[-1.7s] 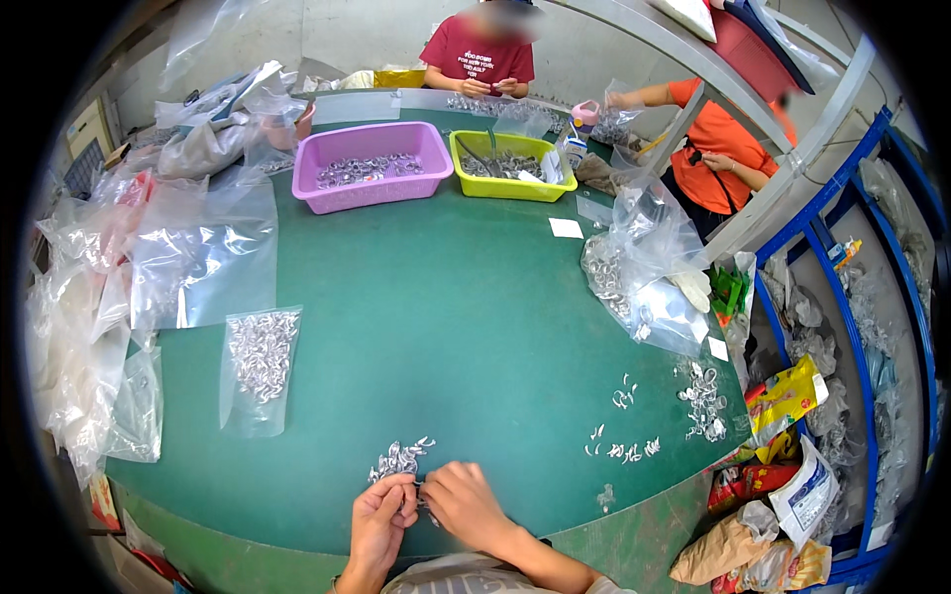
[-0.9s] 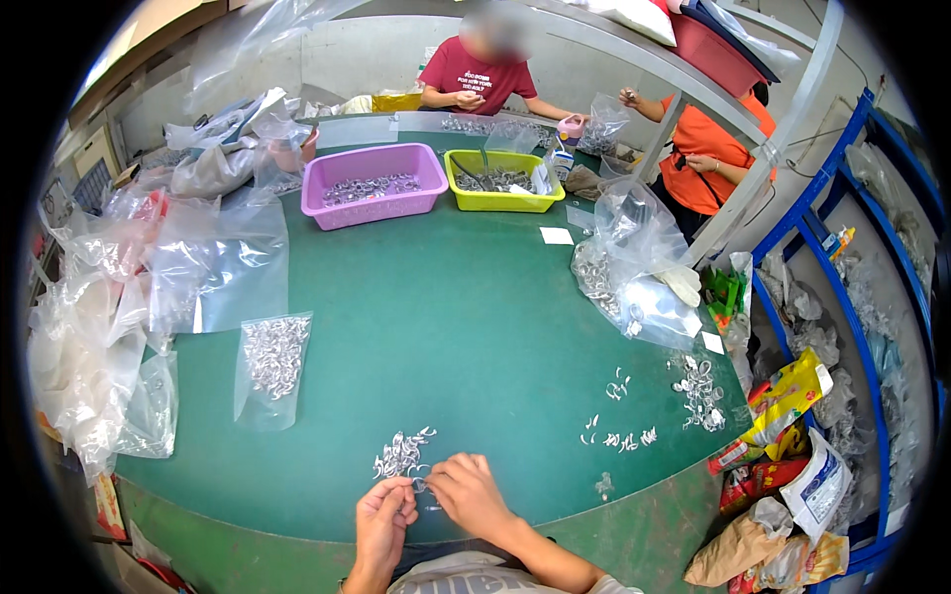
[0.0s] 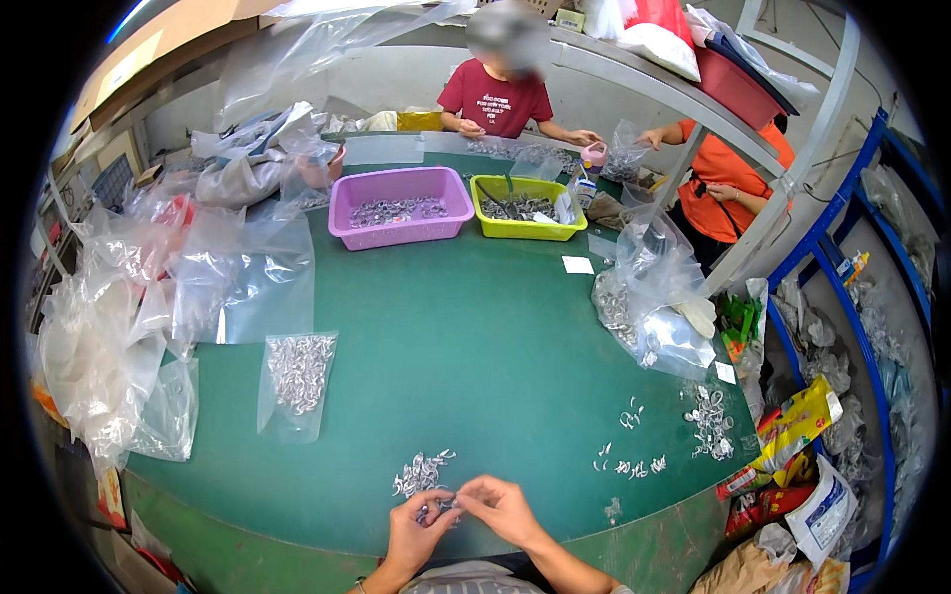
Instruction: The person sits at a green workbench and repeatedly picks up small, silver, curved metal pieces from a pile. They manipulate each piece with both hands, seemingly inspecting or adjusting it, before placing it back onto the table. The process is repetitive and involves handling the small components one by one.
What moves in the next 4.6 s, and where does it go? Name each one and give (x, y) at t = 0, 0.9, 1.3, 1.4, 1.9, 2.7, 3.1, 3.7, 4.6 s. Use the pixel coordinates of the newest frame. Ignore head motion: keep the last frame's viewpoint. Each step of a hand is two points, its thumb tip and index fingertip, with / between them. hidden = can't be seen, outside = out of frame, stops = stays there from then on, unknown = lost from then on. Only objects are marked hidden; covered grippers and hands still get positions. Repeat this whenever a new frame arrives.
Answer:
handful of curved silver metal pieces: (428, 514) hidden hidden hidden (417, 518) (438, 551) hidden hidden (444, 529)
small curved silver metal piece: hidden hidden hidden hidden hidden hidden hidden (460, 495) (486, 518)
left hand: (462, 512)/(453, 497) (386, 515)/(383, 513) (393, 505)/(389, 501) (393, 509)/(389, 505) (445, 513)/(446, 509) (443, 534)/(453, 539) (445, 520)/(459, 524) (443, 519)/(455, 521) (478, 524)/(477, 520)
right hand: (459, 499)/(458, 495) (543, 196)/(550, 186) (525, 200)/(530, 186) (485, 217)/(487, 207) (457, 512)/(454, 504) (488, 485)/(484, 479) (467, 500)/(469, 491) (470, 497)/(470, 490) (486, 520)/(485, 514)

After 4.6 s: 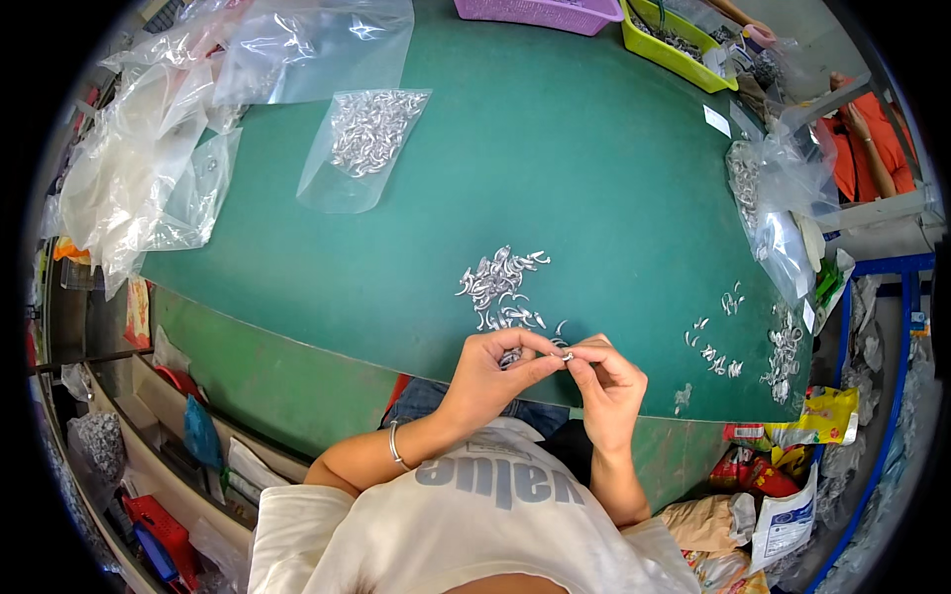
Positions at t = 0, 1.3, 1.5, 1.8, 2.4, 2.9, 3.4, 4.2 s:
handful of curved silver metal pieces: (510, 358) (497, 362) (493, 365) (496, 368) (504, 376) (502, 355) (499, 356) (481, 370)
small curved silver metal piece: hidden hidden hidden hidden (536, 334) (546, 345) (540, 355) hidden
left hand: (555, 362)/(556, 356) (540, 363)/(537, 350) (535, 361)/(533, 362) (534, 365)/(534, 370) (505, 358)/(507, 368) (535, 355)/(543, 344) (533, 352)/(530, 356) (487, 347)/(485, 360)
right hand: (565, 360)/(566, 351) (546, 354)/(537, 343) (541, 356)/(534, 344) (546, 361)/(543, 358) (547, 342)/(550, 329) (555, 346)/(558, 338) (539, 364)/(545, 354) (524, 331)/(540, 299)

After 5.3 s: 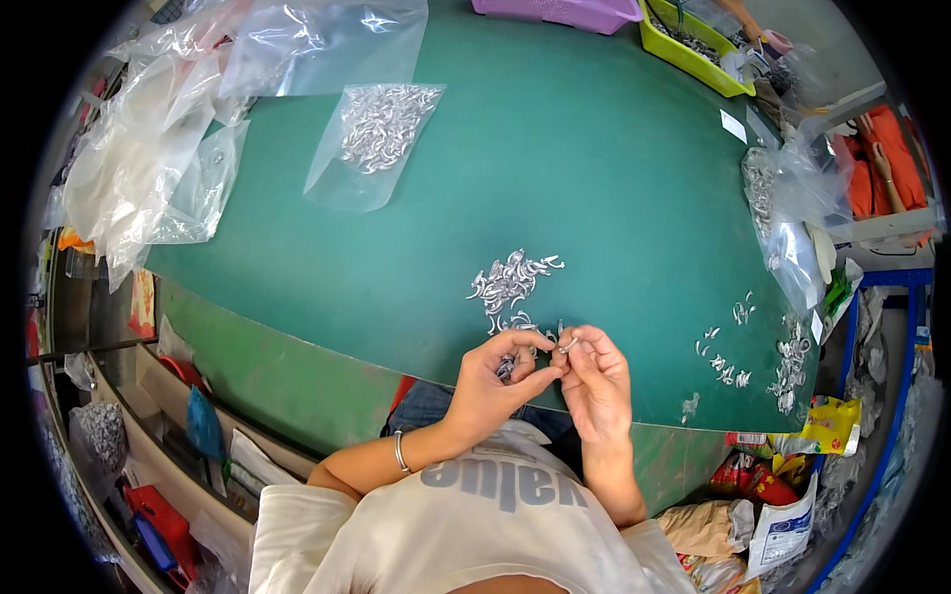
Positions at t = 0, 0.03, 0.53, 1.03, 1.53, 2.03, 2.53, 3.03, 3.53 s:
handful of curved silver metal pieces: (505, 367) (505, 368) (496, 387) (489, 373) (493, 388) (499, 400) (499, 366) (491, 367) (498, 383)
small curved silver metal piece: (566, 346) (567, 347) (535, 370) hidden hidden hidden hidden hidden hidden
small curved silver metal piece: hidden hidden (561, 328) (569, 340) (550, 374) hidden hidden hidden hidden
small curved silver metal piece: hidden hidden hidden hidden hidden (550, 338) (568, 329) (544, 364) hidden
left hand: (555, 373)/(552, 350) (556, 373)/(553, 350) (519, 360)/(518, 374) (528, 377)/(530, 362) (538, 384)/(544, 366) (518, 382)/(523, 396) (536, 364)/(540, 349) (535, 362)/(534, 361) (524, 352)/(524, 374)
right hand: (575, 347)/(571, 334) (575, 348)/(572, 335) (575, 352)/(576, 336) (571, 344)/(575, 343) (557, 377)/(557, 366) (558, 348)/(560, 331) (579, 339)/(581, 331) (546, 374)/(548, 359) (538, 375)/(542, 360)

